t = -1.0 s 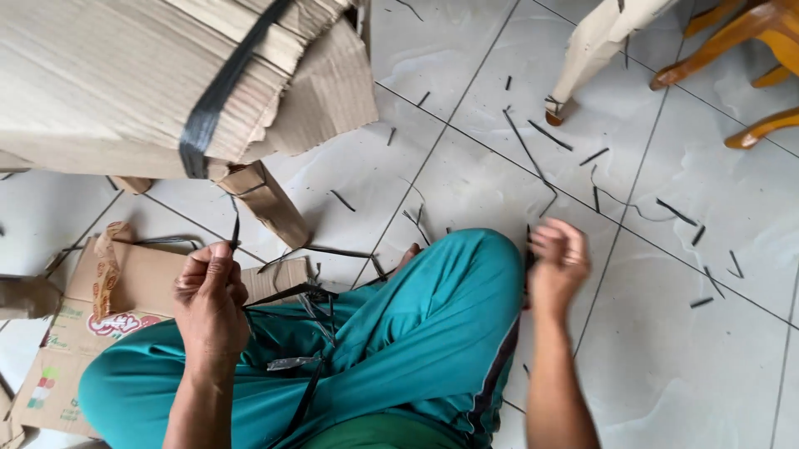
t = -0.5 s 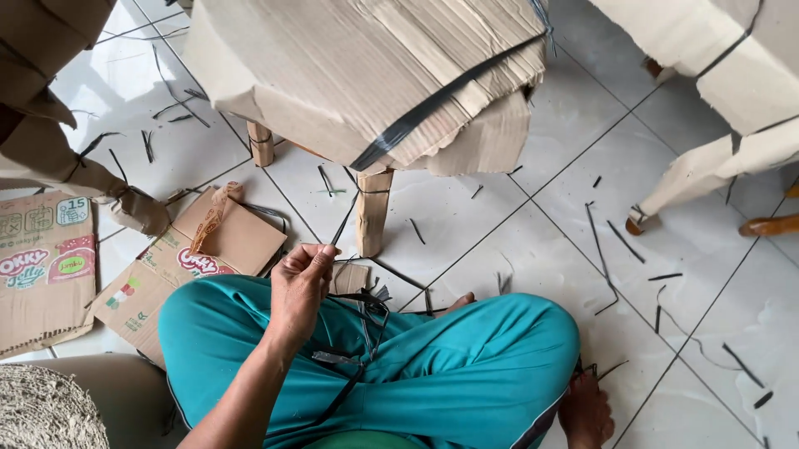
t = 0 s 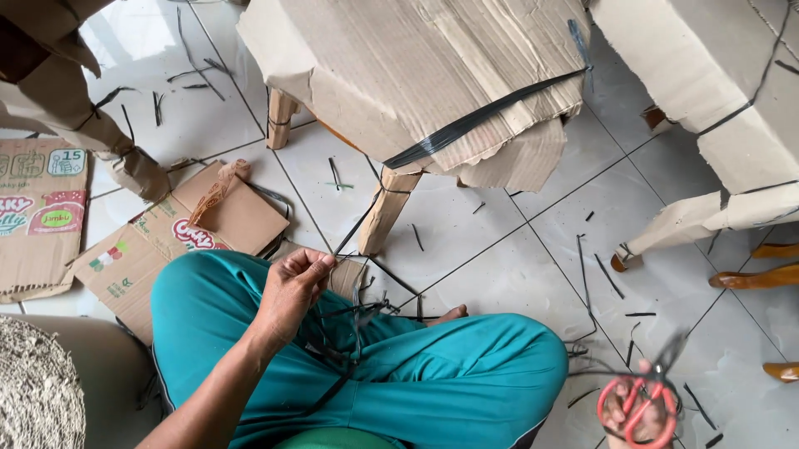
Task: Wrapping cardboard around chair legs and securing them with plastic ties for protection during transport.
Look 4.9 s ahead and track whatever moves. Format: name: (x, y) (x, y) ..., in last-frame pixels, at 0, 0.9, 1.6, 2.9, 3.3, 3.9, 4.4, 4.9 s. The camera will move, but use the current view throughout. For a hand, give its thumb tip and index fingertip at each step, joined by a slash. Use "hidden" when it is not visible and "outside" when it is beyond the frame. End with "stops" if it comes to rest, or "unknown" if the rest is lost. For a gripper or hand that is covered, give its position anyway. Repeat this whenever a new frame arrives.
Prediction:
black plastic tie strip: (346, 242) (319, 250) (320, 288) (370, 269) (375, 262) (309, 204) (400, 262) (318, 227)
red-handled scissors: (648, 389) (397, 241) hidden (561, 405) stops
left hand: (330, 255)/(334, 268) (305, 265)/(307, 276) (298, 243)/(313, 251) (360, 282)/(360, 293) (356, 275)/(362, 292) (116, 181)/(124, 184) (378, 277)/(385, 291) (356, 189)/(360, 187)
right hand: (633, 394)/(604, 364) (390, 251)/(392, 237) (567, 358)/(567, 368) (382, 262)/(375, 269) (396, 248)/(391, 257) (499, 238)/(497, 243) (443, 236)/(437, 247) (439, 201)/(437, 191)

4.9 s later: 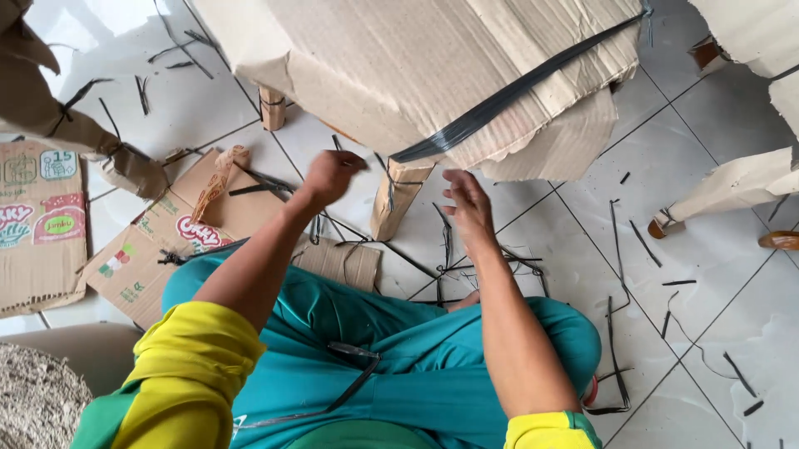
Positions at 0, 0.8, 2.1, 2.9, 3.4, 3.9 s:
black plastic tie strip: (320, 217) (379, 245) stops
left hand: (356, 171)/(361, 168) (383, 242)/(379, 250) (373, 246)/(378, 244) (385, 248)/(383, 260) (379, 244)/(383, 245) (379, 253)/(387, 245)
right hand: (453, 184)/(449, 171) (389, 251)/(385, 258) (393, 253)/(386, 252) (386, 259)/(380, 252) (389, 245)/(388, 256) (380, 249)/(381, 258)

